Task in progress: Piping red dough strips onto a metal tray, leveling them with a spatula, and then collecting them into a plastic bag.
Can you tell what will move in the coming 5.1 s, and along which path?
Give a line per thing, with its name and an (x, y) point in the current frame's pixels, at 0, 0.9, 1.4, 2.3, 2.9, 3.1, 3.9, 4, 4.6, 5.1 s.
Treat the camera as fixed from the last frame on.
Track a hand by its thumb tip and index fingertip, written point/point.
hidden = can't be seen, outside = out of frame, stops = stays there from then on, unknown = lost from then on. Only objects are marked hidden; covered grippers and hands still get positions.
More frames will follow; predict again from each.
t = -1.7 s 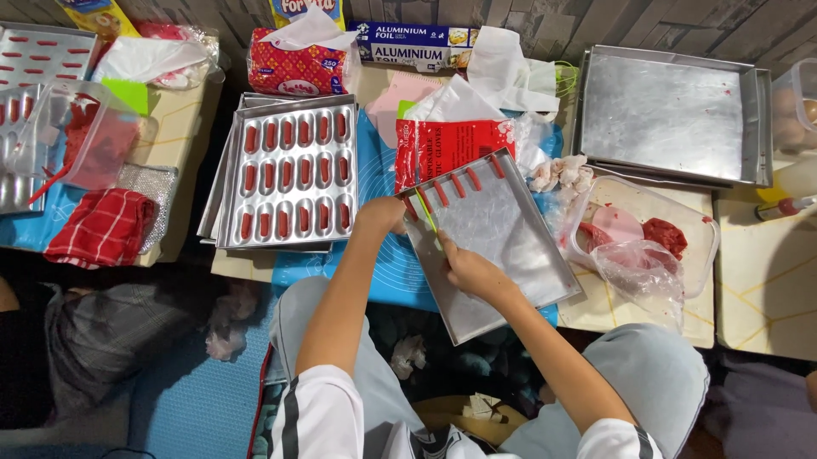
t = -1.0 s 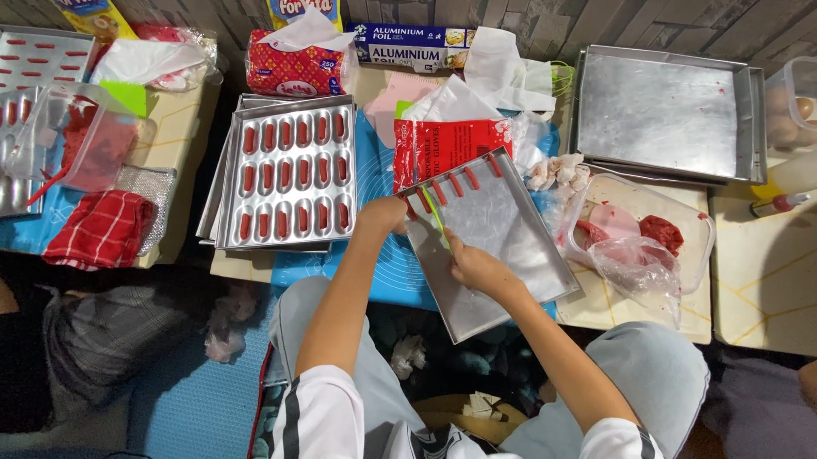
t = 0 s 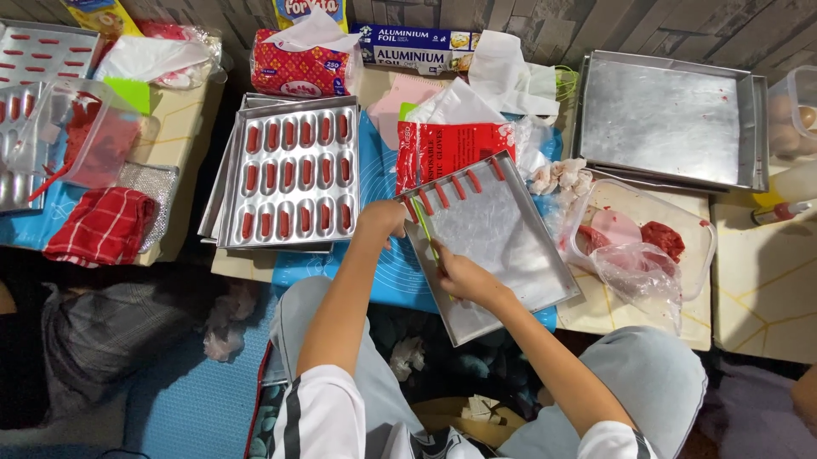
green silicone spatula: (428, 235) (511, 221) (507, 249) (510, 201) (503, 203) (503, 203) (506, 203) (506, 203) (522, 207) (518, 211)
left hand: (400, 237)/(392, 233) (410, 211)/(404, 195) (405, 197)/(414, 185) (416, 204)/(423, 202) (416, 207)/(423, 202) stops
right hand: (440, 280)/(436, 247) (516, 247)/(523, 250) (532, 267)/(532, 264) (545, 221)/(539, 215) (526, 240)/(529, 231) (522, 239)/(516, 215) (522, 226)/(513, 209) (521, 224)/(514, 207) (551, 234)/(545, 234) (551, 235)/(546, 236)

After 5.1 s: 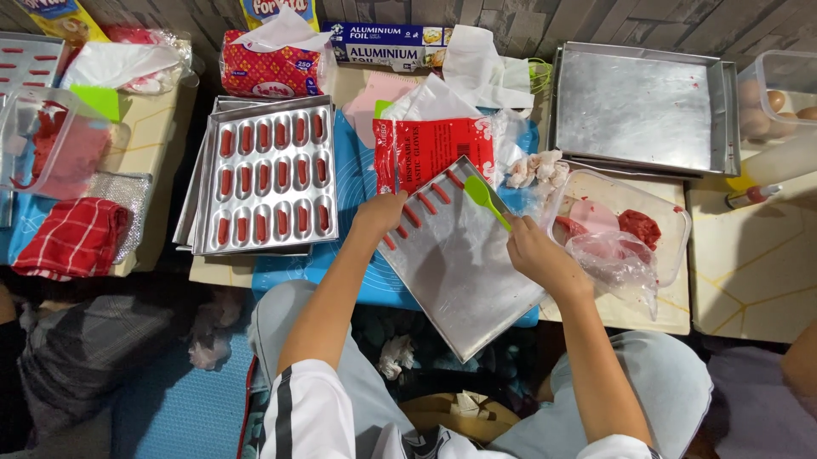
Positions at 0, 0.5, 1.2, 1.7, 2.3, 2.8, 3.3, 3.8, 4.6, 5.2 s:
flat metal baking tray with red dough strips: (463, 258) (463, 258) (474, 266) (447, 230) (436, 118) (426, 99) (434, 104) (445, 106) (466, 121) (473, 123)
green silicone spatula: (494, 210) (495, 212) (514, 223) (570, 239) (534, 249) (475, 250) (474, 254) (493, 247) (500, 234) (483, 247)
left hand: (393, 213)/(403, 204) (392, 213)/(402, 203) (422, 201)/(422, 212) (347, 174)/(357, 173) (380, 199)/(392, 177) (378, 198)/(380, 173) (383, 200)/(385, 177) (390, 202)/(392, 178) (407, 210)/(405, 180) (410, 213)/(409, 181)
right hand: (527, 233)/(522, 234) (523, 238)/(518, 230) (542, 247)/(529, 232) (661, 325)/(621, 289) (571, 270)/(553, 258) (495, 274)/(479, 253) (493, 278)/(479, 260) (510, 270)/(493, 252) (515, 260)/(504, 239) (501, 269)/(487, 252)

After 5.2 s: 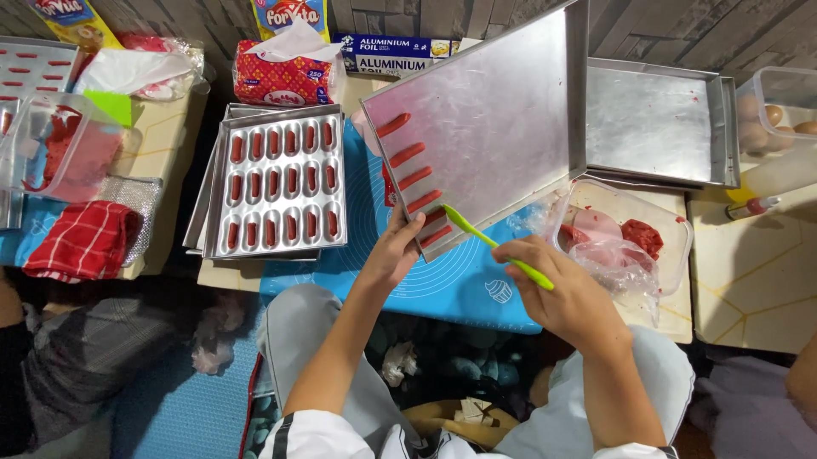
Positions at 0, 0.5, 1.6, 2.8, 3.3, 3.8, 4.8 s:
flat metal baking tray with red dough strips: (483, 128) (497, 132) (515, 153) (537, 177) (541, 179) (537, 179) (492, 144)
green silicone spatula: (495, 246) (518, 230) (520, 228) (541, 221) (553, 209) (534, 207) (606, 190)
left hand: (420, 214)/(419, 183) (426, 218)/(424, 186) (438, 224)/(438, 195) (446, 234)/(449, 208) (447, 236)/(450, 210) (447, 235)/(449, 209) (416, 213)/(422, 191)
right hand: (512, 267)/(499, 251) (539, 255)/(524, 237) (548, 254)/(528, 234) (575, 252)/(555, 234) (578, 250)/(560, 227) (555, 254)/(543, 228) (624, 236)/(637, 220)

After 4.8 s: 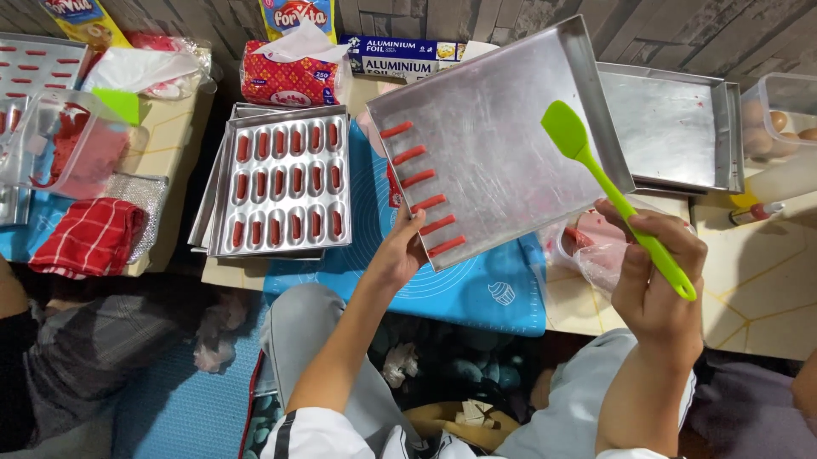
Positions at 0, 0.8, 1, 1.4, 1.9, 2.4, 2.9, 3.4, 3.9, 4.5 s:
flat metal baking tray with red dough strips: (498, 147) (372, 102) (374, 103) (425, 122) (479, 150) (484, 152) (473, 141) (462, 136) (456, 134) (441, 132)
green silicone spatula: (613, 194) (562, 217) (464, 240) (466, 262) stops
clear plastic piping bag with red dough: (597, 252) (597, 252) (597, 252) (597, 252) (597, 252) (612, 255) (694, 234) (652, 229) (656, 225) (636, 216)
left hand: (422, 215)/(428, 193) (328, 188)/(332, 167) (338, 192)/(341, 172) (371, 195)/(376, 177) (411, 218)/(422, 195) (415, 218)/(426, 193) (408, 213)/(419, 186) (401, 209)/(411, 184) (397, 205)/(402, 182) (389, 201)/(393, 183)
right hand: (630, 240)/(644, 223) (568, 242)/(562, 223) (487, 268)/(466, 252) (512, 266)/(503, 253) (615, 243)/(607, 256) (597, 259)/(602, 241) (624, 221)/(629, 213) (620, 191)/(599, 205) (630, 184)/(609, 211) (645, 193)/(603, 178)

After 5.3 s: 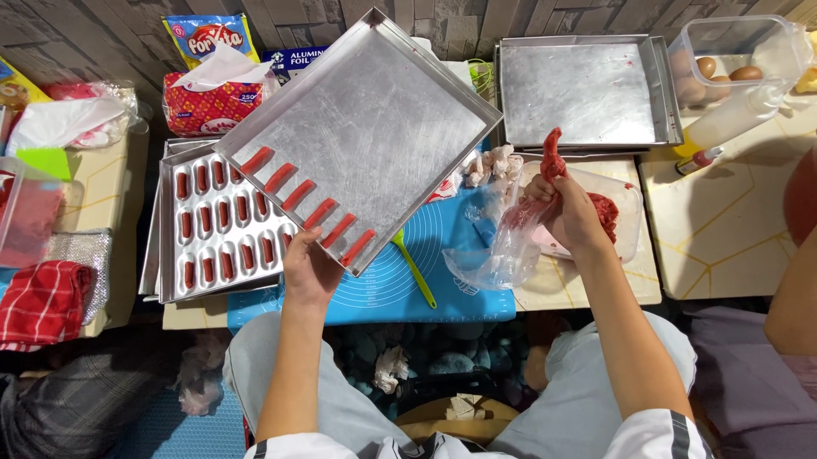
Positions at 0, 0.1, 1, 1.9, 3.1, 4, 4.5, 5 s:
flat metal baking tray with red dough strips: (360, 143) (360, 142) (363, 146) (365, 147) (367, 146) (363, 141) (382, 144) (372, 146)
clear plastic piping bag with red dough: (523, 217) (526, 213) (520, 220) (521, 228) (509, 234) (476, 250) (453, 294) (409, 283)
left hand: (318, 226)/(323, 205) (318, 227)/(323, 206) (321, 228)/(325, 206) (324, 227)/(328, 205) (329, 232)/(333, 203) (321, 227)/(325, 204) (307, 228)/(318, 197) (299, 224)/(310, 197)
right hand: (551, 177)/(554, 179) (555, 176)/(549, 173) (546, 191)/(547, 186) (554, 167)/(545, 202) (537, 176)/(515, 179) (505, 186)/(486, 193) (447, 253)/(470, 237) (402, 252)/(426, 226)

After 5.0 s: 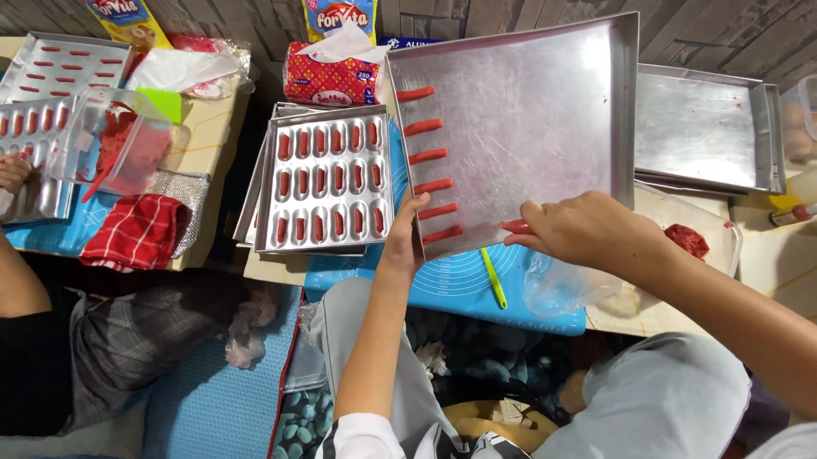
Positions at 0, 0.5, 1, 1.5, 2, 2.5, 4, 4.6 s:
flat metal baking tray with red dough strips: (513, 134) (507, 138) (509, 136) (506, 136) (505, 135) (503, 136) (478, 133) (476, 150)
clear plastic piping bag with red dough: (555, 268) (544, 265) (535, 263) (532, 261) (535, 259) (538, 254) (581, 248) (578, 248)
left hand: (425, 194)/(433, 172) (421, 191)/(430, 169) (421, 194)/(427, 170) (422, 192)/(428, 169) (423, 192)/(430, 171) (422, 192)/(432, 173) (425, 184)/(426, 163) (453, 198)/(439, 179)
right hand: (517, 242)/(545, 222) (509, 240)/(532, 222) (505, 238)/(524, 220) (508, 236)/(525, 220) (518, 231)/(531, 219) (525, 228)/(538, 217) (585, 213)/(610, 214) (610, 226)/(624, 225)

